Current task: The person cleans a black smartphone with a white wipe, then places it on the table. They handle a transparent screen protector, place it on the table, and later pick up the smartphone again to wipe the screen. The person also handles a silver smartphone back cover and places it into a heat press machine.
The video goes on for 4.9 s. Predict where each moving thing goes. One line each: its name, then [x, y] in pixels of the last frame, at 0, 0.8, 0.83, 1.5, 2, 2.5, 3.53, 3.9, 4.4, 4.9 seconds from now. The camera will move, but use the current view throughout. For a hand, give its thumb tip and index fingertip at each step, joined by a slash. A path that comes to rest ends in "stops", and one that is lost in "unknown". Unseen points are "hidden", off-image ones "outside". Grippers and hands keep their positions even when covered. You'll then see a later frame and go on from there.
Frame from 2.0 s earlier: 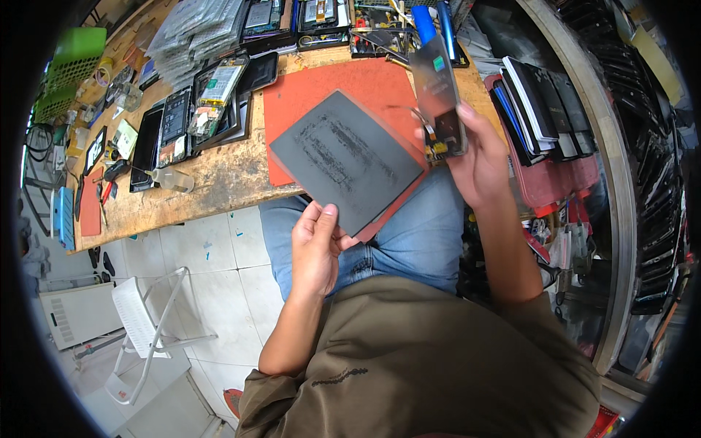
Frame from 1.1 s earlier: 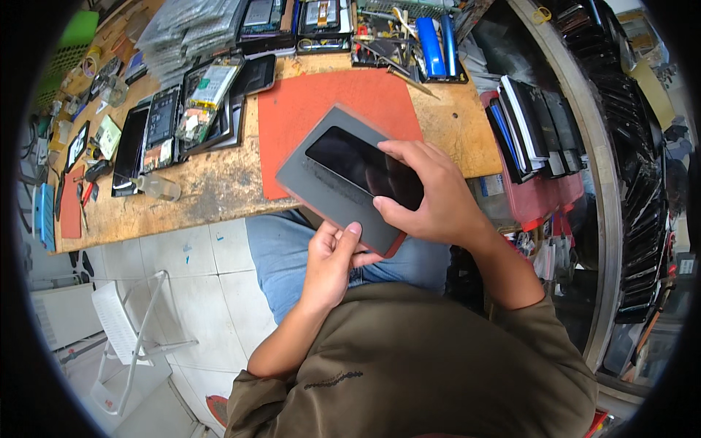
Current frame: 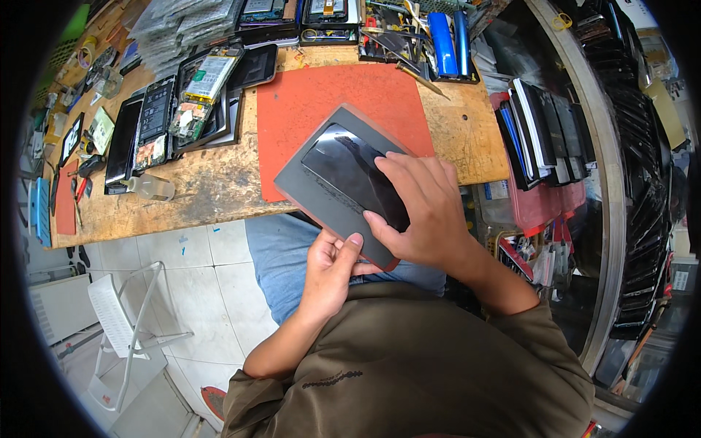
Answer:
grey pad with red rubber backing: [348, 186] [347, 185] [346, 184] [355, 188] [347, 191] [349, 192] [281, 157] hidden hidden hidden
black smartphone screen assembly: [355, 175] [351, 180] [348, 178] [354, 188] [353, 187] [346, 193] [286, 149] hidden hidden hidden
left hand: [355, 235]/[362, 224] [339, 230]/[349, 225] [339, 230]/[349, 225] [331, 235]/[337, 219] [333, 241]/[325, 218] [332, 242]/[328, 222] [232, 222]/[244, 166] unknown
right hand: [378, 214]/[381, 162] [388, 210]/[383, 160] [375, 215]/[369, 162] [465, 171]/[468, 151] [418, 234]/[407, 189] [447, 215]/[462, 168] [405, 182]/[370, 124] unknown

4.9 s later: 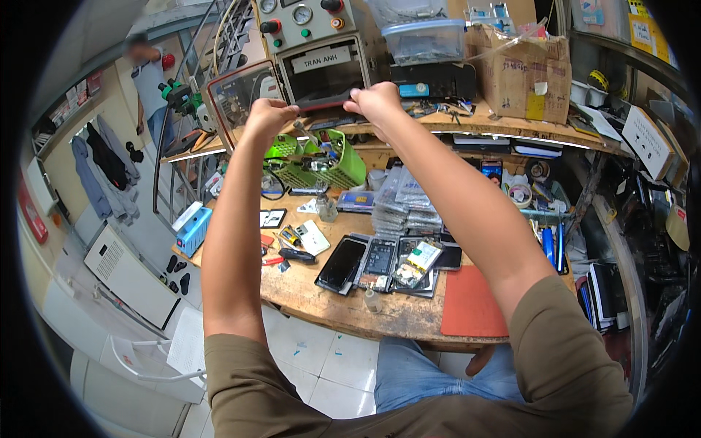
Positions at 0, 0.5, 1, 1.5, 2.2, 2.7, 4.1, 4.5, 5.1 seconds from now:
grey pad with red rubber backing: [323, 105] [336, 94] [336, 94] hidden hidden hidden hidden hidden hidden
transparent press machine door: [243, 101] [243, 101] [243, 101] [272, 80] [321, 75] [326, 72] [326, 76] [313, 69] [324, 75]
left hand: [297, 109]/[291, 108] [312, 100]/[302, 103] [297, 95]/[311, 81] [268, 89]/[234, 79] [303, 134]/[307, 82] [338, 83]/[326, 50] [346, 55]/[290, 31] [330, 50]/[286, 31] [346, 53]/[293, 27]
right hand: [353, 95]/[358, 98] [480, 178]/[477, 161] [512, 302]/[511, 295] [482, 313]/[480, 307] [494, 319]/[493, 317] [492, 321]/[491, 319] stops

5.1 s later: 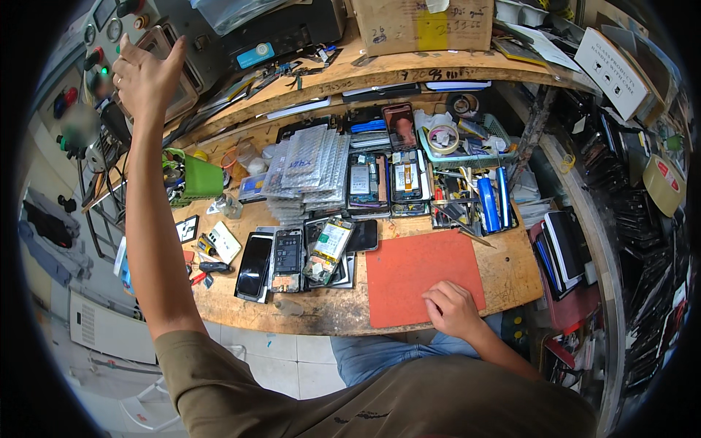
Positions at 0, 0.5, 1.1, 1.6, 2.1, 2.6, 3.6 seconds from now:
left hand: [182, 39]/[122, 40] [117, 51]/[97, 49] [99, 46]/[94, 11] unknown

